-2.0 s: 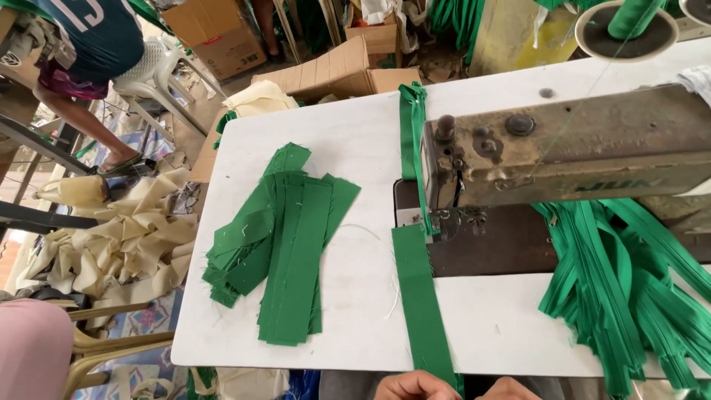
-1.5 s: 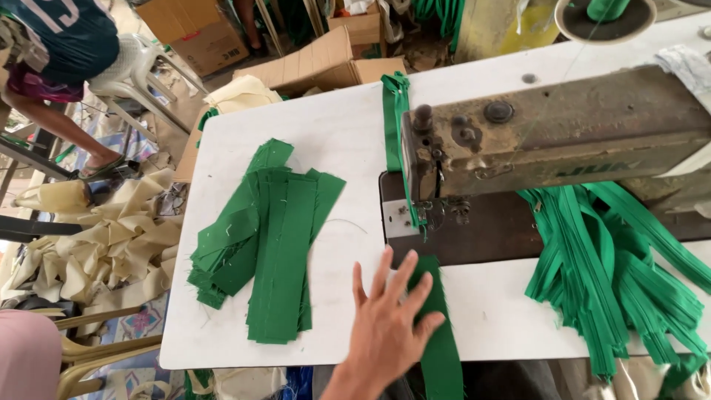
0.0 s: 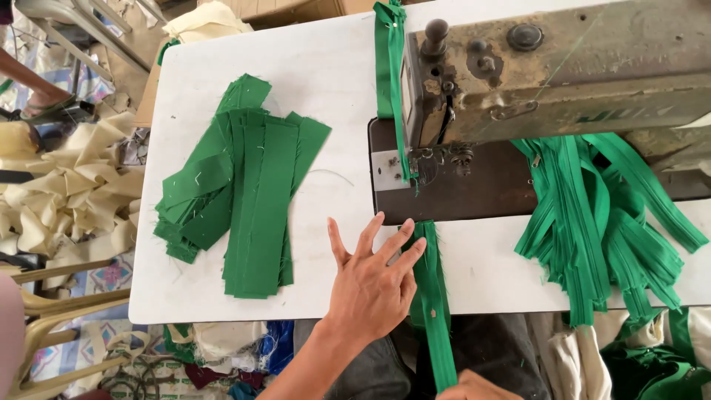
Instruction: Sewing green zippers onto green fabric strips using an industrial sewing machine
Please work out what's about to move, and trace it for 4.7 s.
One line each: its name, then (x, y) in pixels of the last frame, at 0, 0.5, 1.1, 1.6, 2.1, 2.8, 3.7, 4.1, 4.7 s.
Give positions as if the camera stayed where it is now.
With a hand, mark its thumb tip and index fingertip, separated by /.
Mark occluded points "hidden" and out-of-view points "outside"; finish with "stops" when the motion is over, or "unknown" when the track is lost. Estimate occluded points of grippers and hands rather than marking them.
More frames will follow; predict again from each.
left hand: (410, 267)/(423, 244) (435, 276)/(424, 244) (433, 276)/(428, 244) (433, 273)/(429, 248) (433, 273)/(430, 247) (436, 277)/(421, 242) stops
right hand: (432, 395)/(433, 398) (455, 265)/(450, 254) (429, 234)/(435, 233) (436, 232)/(434, 238) (442, 243)/(432, 237) (436, 270)/(434, 238) stops

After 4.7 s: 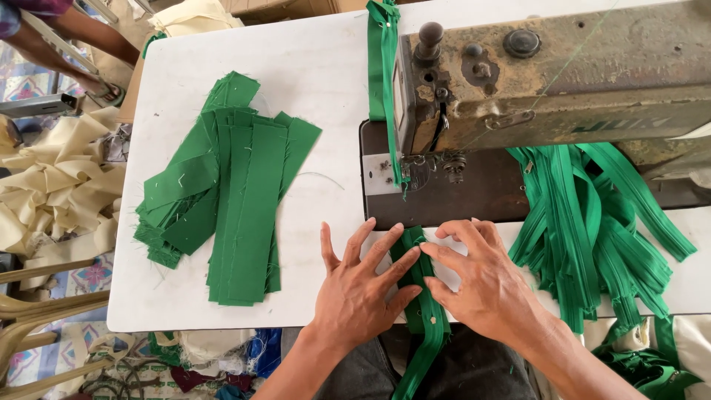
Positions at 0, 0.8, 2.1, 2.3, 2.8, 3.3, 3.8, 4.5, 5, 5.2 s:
green fabric strip: (419, 281) (412, 282) (419, 291) (417, 291) (417, 291) (422, 292) (419, 271) (415, 264) stops
green zipper: (434, 319) (434, 320) (440, 325) (438, 325) (435, 323) (435, 324) (424, 279) (419, 268) stops
left hand: (423, 290)/(421, 250) (411, 242)/(401, 231) (413, 247)/(423, 253) (415, 256)/(422, 257) (412, 261)/(415, 251) (422, 276)/(420, 261) (431, 272)/(413, 208) (427, 256)/(409, 195) stops
right hand: (428, 278)/(423, 249) (426, 276)/(428, 245) (430, 279)/(431, 249) (428, 278)/(430, 248) (428, 280)/(430, 251) (428, 281)/(424, 250) (419, 228)/(414, 201) (416, 216)/(411, 186) stops

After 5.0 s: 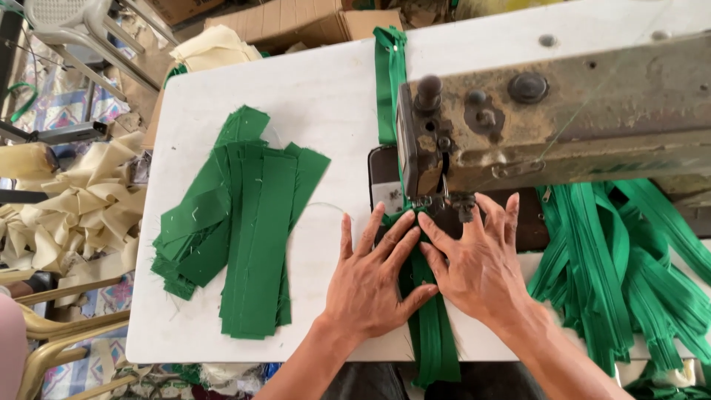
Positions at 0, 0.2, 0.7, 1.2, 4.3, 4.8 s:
left hand: (437, 289)/(419, 226) (438, 288)/(420, 224) (438, 285)/(420, 222) (436, 280)/(419, 218) (433, 276)/(420, 225) (433, 275)/(420, 223)
right hand: (427, 246)/(422, 215) (427, 244)/(422, 214) (426, 243)/(421, 211) (426, 240)/(422, 208) (674, 251)/(649, 254) (675, 250)/(652, 255)

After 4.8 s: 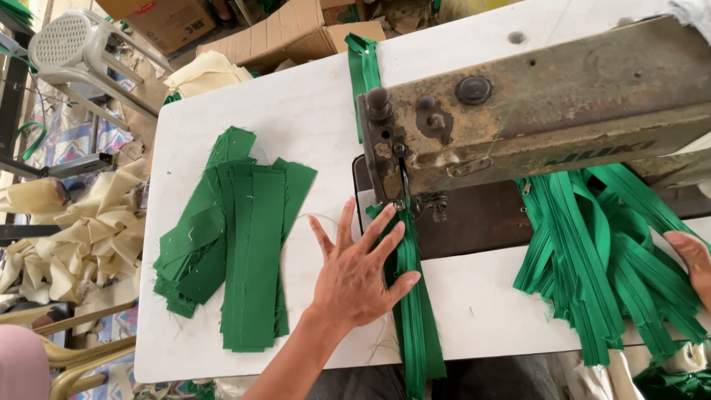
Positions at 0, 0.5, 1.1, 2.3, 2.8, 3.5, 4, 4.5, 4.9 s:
green fabric strip: (409, 290) (409, 285) (404, 293) (412, 292) (411, 294) (405, 287) (400, 256) (397, 242) (396, 240)
green zipper: (411, 300) (413, 296) (416, 305) (422, 305) (423, 303) (416, 296) (411, 273) (413, 264) (416, 234)
left hand: (418, 275)/(403, 224) (415, 268)/(403, 220) (398, 255)/(407, 255) (400, 295)/(406, 272) (414, 295)/(401, 237) (407, 303)/(402, 238) (403, 269)/(397, 211) (398, 255)/(389, 203) (404, 235)/(385, 225)
right hand: (673, 231)/(652, 238) (568, 293)/(591, 274) (434, 268)/(436, 253) (432, 276)/(422, 268) (433, 275)/(421, 269) (423, 293)/(413, 272) (425, 259)/(407, 236) (432, 251)/(408, 228) (426, 239)/(410, 231)

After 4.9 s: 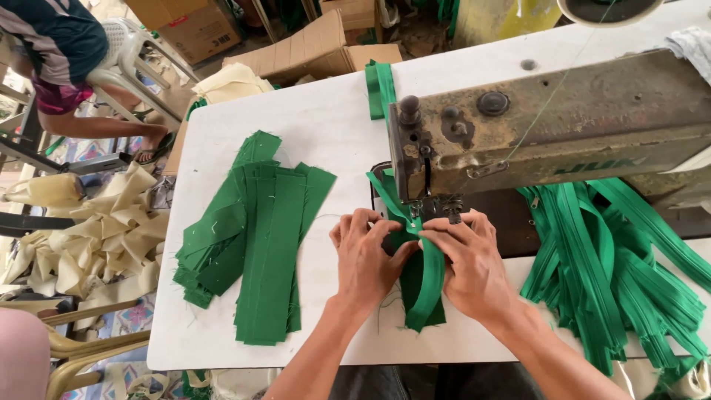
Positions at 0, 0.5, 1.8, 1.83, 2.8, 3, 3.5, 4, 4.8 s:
green fabric strip: (408, 247) (407, 247) (416, 260) (414, 258) (418, 251) (413, 248) (407, 254) (405, 249) (399, 223)
green zipper: (427, 242) (427, 245) (433, 267) (431, 265) (429, 256) (430, 257) (425, 279) (424, 280) (418, 249)
left hand: (415, 243)/(398, 233) (405, 233)/(406, 230) (407, 235)/(409, 233) (407, 235)/(409, 233) (396, 193)/(389, 183) (403, 272)/(402, 256) (416, 293)/(407, 254) (419, 307)/(411, 239) (413, 277)/(408, 219)
right hand: (436, 246)/(422, 238) (441, 251)/(422, 237) (452, 266)/(434, 251) (448, 270)/(436, 254) (449, 273)/(434, 247) (450, 276)/(432, 250) (439, 289)/(432, 285) (438, 294)/(433, 288) (437, 273)/(423, 258)

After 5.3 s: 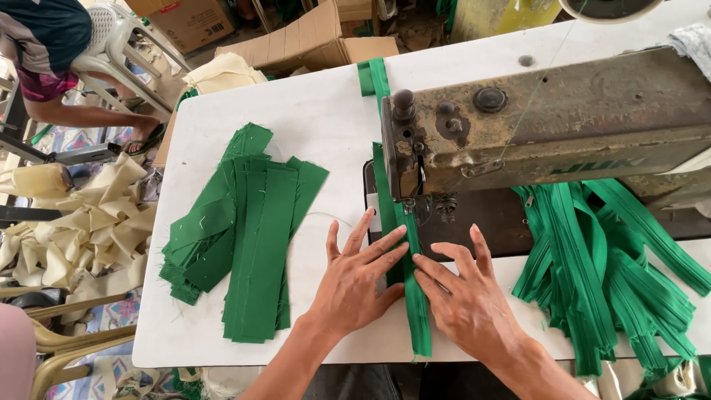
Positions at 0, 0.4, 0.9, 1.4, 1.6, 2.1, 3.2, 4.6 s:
green fabric strip: (390, 220) (387, 201) (386, 194) (386, 188) (387, 184) (377, 185) (385, 190) (383, 193)
green zipper: (410, 250) (410, 230) (408, 218) (405, 215) (405, 199) (395, 200) (404, 215) (405, 216)
left hand: (408, 284)/(408, 244) (403, 264)/(405, 229) (400, 251)/(405, 226) (404, 245)/(408, 236) (403, 233)/(408, 231) (396, 226)/(395, 225) (396, 231)/(393, 239) (399, 290)/(404, 236)
right hand: (426, 284)/(417, 273) (425, 268)/(413, 253) (423, 246)/(416, 231) (429, 237)/(414, 233) (445, 230)/(425, 217) (402, 224)/(412, 223) (423, 235)/(419, 239) (426, 287)/(416, 253)

